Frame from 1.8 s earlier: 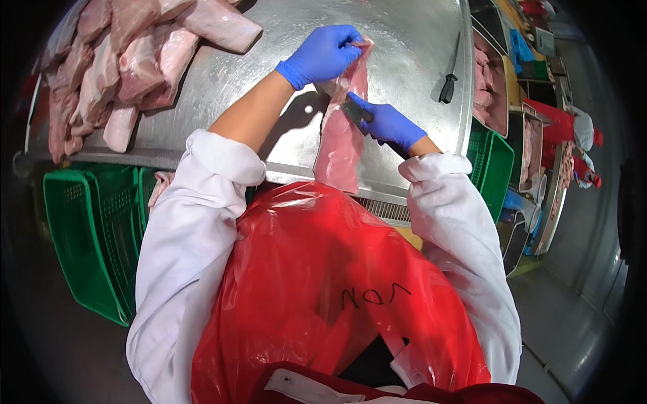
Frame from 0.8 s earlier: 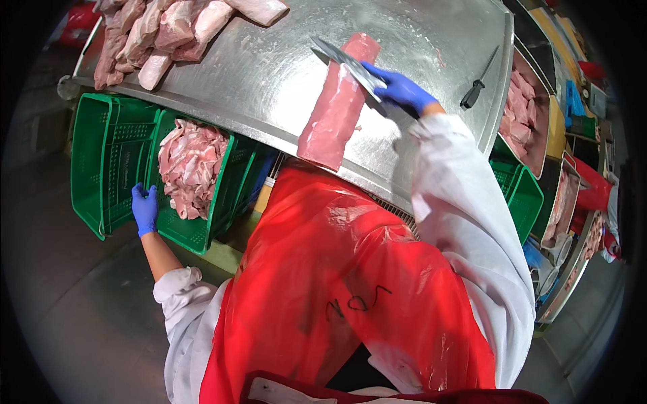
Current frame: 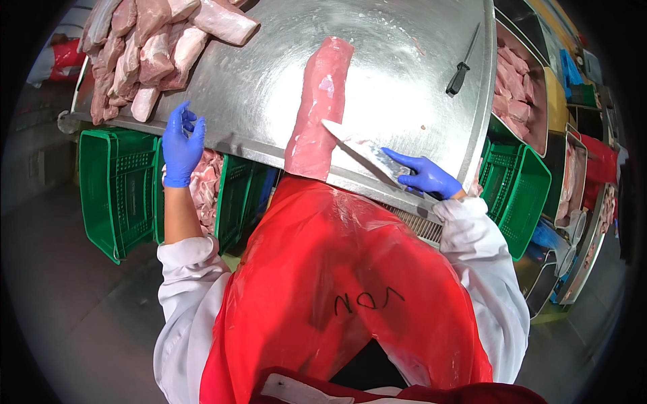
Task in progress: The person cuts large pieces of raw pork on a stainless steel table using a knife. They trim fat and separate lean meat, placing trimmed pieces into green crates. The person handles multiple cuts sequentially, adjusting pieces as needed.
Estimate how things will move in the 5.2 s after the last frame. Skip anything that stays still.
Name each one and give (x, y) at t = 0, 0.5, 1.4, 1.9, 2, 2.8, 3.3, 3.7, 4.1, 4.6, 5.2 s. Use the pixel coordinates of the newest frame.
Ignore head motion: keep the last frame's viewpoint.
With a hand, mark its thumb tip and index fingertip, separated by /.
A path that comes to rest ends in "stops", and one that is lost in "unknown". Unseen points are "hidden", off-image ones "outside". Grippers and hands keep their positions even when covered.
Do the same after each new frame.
large black-handled knife: (369, 151) (204, 151) (427, 134) (369, 88) (366, 70) (311, 114) (402, 155) (450, 216) (445, 177) (429, 173) (431, 180)
lean trimmed pork loin: (318, 109) (318, 109) (311, 87) (305, 95) (303, 95) (277, 108) (337, 76) (373, 88) (544, 73) hidden hidden
cut half of lean pork loin: hidden hidden hidden hidden hidden (337, 76) (491, 7) hidden hidden hidden hidden
left hand: (196, 120)/(188, 103) (82, 235)/(66, 239) (306, 108)/(293, 67) (293, 116)/(291, 97) (291, 114)/(290, 97) (283, 114)/(272, 98) (408, 25)/(394, 4) (390, 65)/(385, 58) outside (167, 4)/(159, 16) (166, 14)/(166, 23)
right hand: (398, 174)/(386, 143) (244, 148)/(212, 143) (413, 154)/(421, 148) (363, 111)/(373, 103) (359, 89)/(370, 81) (324, 130)/(326, 127) (401, 183)/(407, 181) (428, 233)/(434, 228) (429, 197)/(434, 194) (406, 204)/(409, 203) (407, 206)/(412, 203)

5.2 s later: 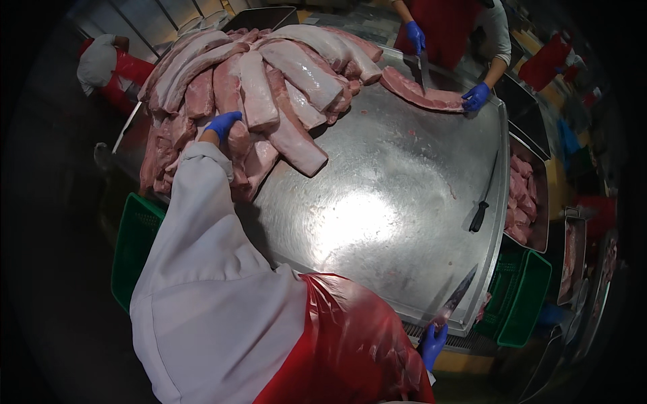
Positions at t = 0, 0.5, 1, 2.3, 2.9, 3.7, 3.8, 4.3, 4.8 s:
large black-handled knife: (452, 303) (446, 272) (427, 205) (404, 236) (409, 260) (425, 301) (425, 301) (443, 297) (482, 308)
long pork loin with fat layer: (231, 116) (307, 173) (394, 245) (410, 245) stops
thin pork sinew strip: hidden hidden hidden (391, 214) (389, 222) (380, 274) (379, 295) (231, 303) hidden
left hand: (240, 114)/(236, 122) (361, 208)/(356, 199) (363, 282)/(353, 275) (394, 213)/(389, 218) (387, 216)/(386, 214) (368, 250)/(368, 246) (359, 275)/(360, 270) (149, 322)/(153, 314) (396, 248)/(424, 238)
right hand: (432, 325)/(435, 321) (435, 295)/(437, 295) (419, 216)/(422, 213) (416, 252)/(408, 226) (425, 274)/(415, 249) (442, 310)/(426, 290) (447, 313)/(429, 295) (463, 321)/(457, 294) (470, 313)/(491, 293)

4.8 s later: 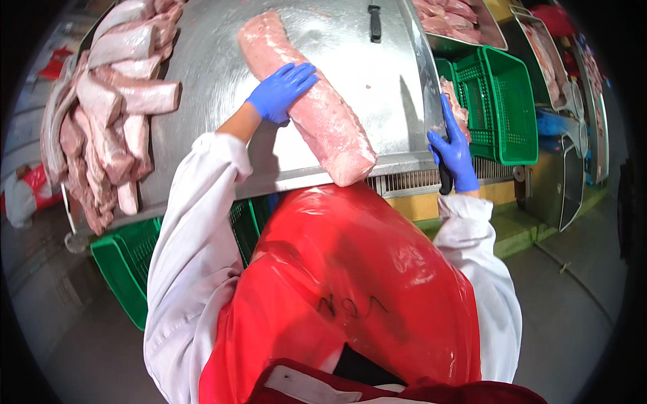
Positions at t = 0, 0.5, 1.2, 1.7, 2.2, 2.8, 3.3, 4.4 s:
large black-handled knife: (443, 121) (466, 198) (397, 113) (299, 24) (301, 39) (297, 90) (292, 56) (282, 52)
long pork loin with fat layer: (308, 101) (306, 96) (250, 96) (262, 92) (267, 92) (265, 90) (251, 75) (259, 83)
left hand: (292, 108)/(312, 77) (298, 94)/(298, 96) (259, 86)/(243, 61) (276, 58)/(270, 28) (285, 55)/(276, 27) (281, 52)/(269, 27) (256, 87)/(241, 56) (265, 81)/(239, 62)
right hand: (430, 134)/(444, 98) (449, 217)/(472, 198) (392, 127)/(398, 111) (297, 39)/(304, 16) (307, 51)/(304, 25) (300, 104)/(307, 75) (298, 74)/(303, 47) (282, 68)/(292, 44)

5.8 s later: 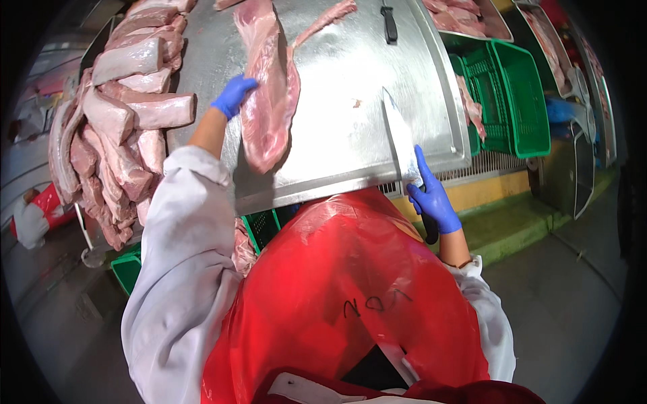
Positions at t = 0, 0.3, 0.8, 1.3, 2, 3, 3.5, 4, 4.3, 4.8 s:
large black-handled knife: (406, 157) (438, 128) (448, 117) (453, 113) (333, 109) (267, 196) (349, 105) (436, 114) (408, 98) (386, 65)
long pork loin with fat layer: (266, 86) (274, 89) (247, 96) (243, 99) (243, 99) (243, 99) (243, 99) (257, 102) (310, 108) (314, 97)
long ragged pork strip: (295, 48) (295, 48) (295, 48) (287, 53) (212, 191) (183, 224) (227, 298) hidden hidden hidden
left hand: (257, 86)/(260, 81) (262, 86)/(250, 71) (228, 86)/(215, 81) (285, 52)/(284, 50) (256, 163)/(249, 149) (170, 245)/(159, 242) (156, 280)/(152, 284) (313, 134)/(280, 109) (343, 135)/(325, 109) (258, 103)/(244, 102)
right hand: (411, 189)/(418, 150) (437, 151)/(447, 114) (448, 149)/(457, 114) (453, 141)/(462, 106) (343, 123)/(329, 85) (295, 188)/(259, 179) (375, 131)/(353, 95) (442, 148)/(443, 109) (419, 128)/(416, 86) (389, 95)/(395, 55)

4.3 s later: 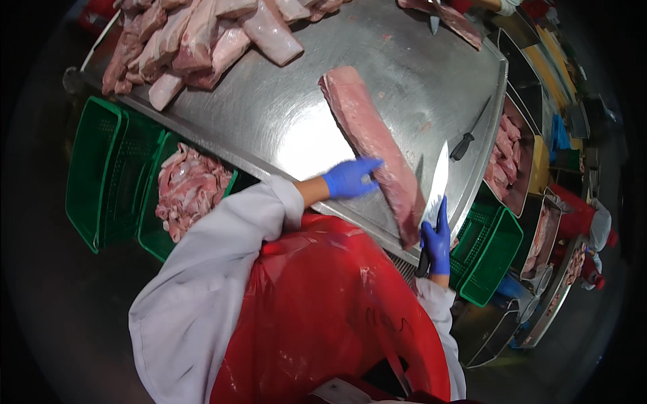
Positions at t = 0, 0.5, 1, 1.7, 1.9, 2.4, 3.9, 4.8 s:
large black-handled knife: (435, 200) (443, 170) (436, 220) (453, 220) (453, 215) (440, 186) (381, 149) (325, 141)
long pork loin with fat layer: (379, 149) (377, 143) (394, 167) (367, 116) (353, 125) (352, 121) (346, 116) (346, 116)
long pork fat strip: hidden hidden hidden hidden hidden hidden (416, 144) (431, 146)
left hand: (376, 186)/(380, 158) (335, 106)/(324, 95) (350, 110)/(353, 111) (441, 154)/(436, 141) (413, 163)/(409, 154) (409, 146)/(404, 141) (451, 170)/(449, 163) (485, 178)/(489, 165)
right hand: (425, 224)/(445, 198) (427, 188)/(452, 169) (418, 234)/(444, 222) (434, 231)/(458, 225) (436, 227)/(462, 220) (425, 199)/(450, 186) (366, 159)/(377, 151) (313, 155)/(340, 138)

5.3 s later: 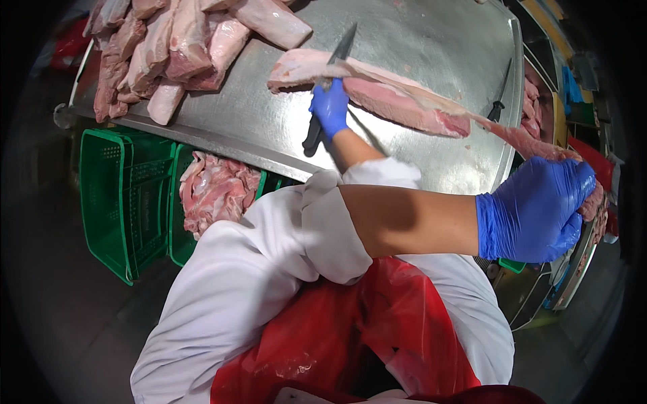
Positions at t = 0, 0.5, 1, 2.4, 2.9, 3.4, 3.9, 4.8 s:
large black-handled knife: (329, 81) (234, 113) (225, 133) (358, 126) (467, 144) (563, 175) (522, 183) (428, 152)
long pork loin with fat layer: (372, 96) (372, 96) (372, 96) (372, 96) (372, 96) (370, 90) (366, 80) (369, 86)
long pork fat strip: (465, 114) (475, 114) (491, 119) (451, 147) (440, 144) (519, 181) hidden hidden
small pork trimming: hidden hidden hidden (393, 160) (214, 208) hidden hidden hidden
left hand: (573, 202)/(575, 198) (608, 286)/(609, 274) unknown
right hand: (313, 87)/(325, 75) (568, 57)/(586, 94) unknown

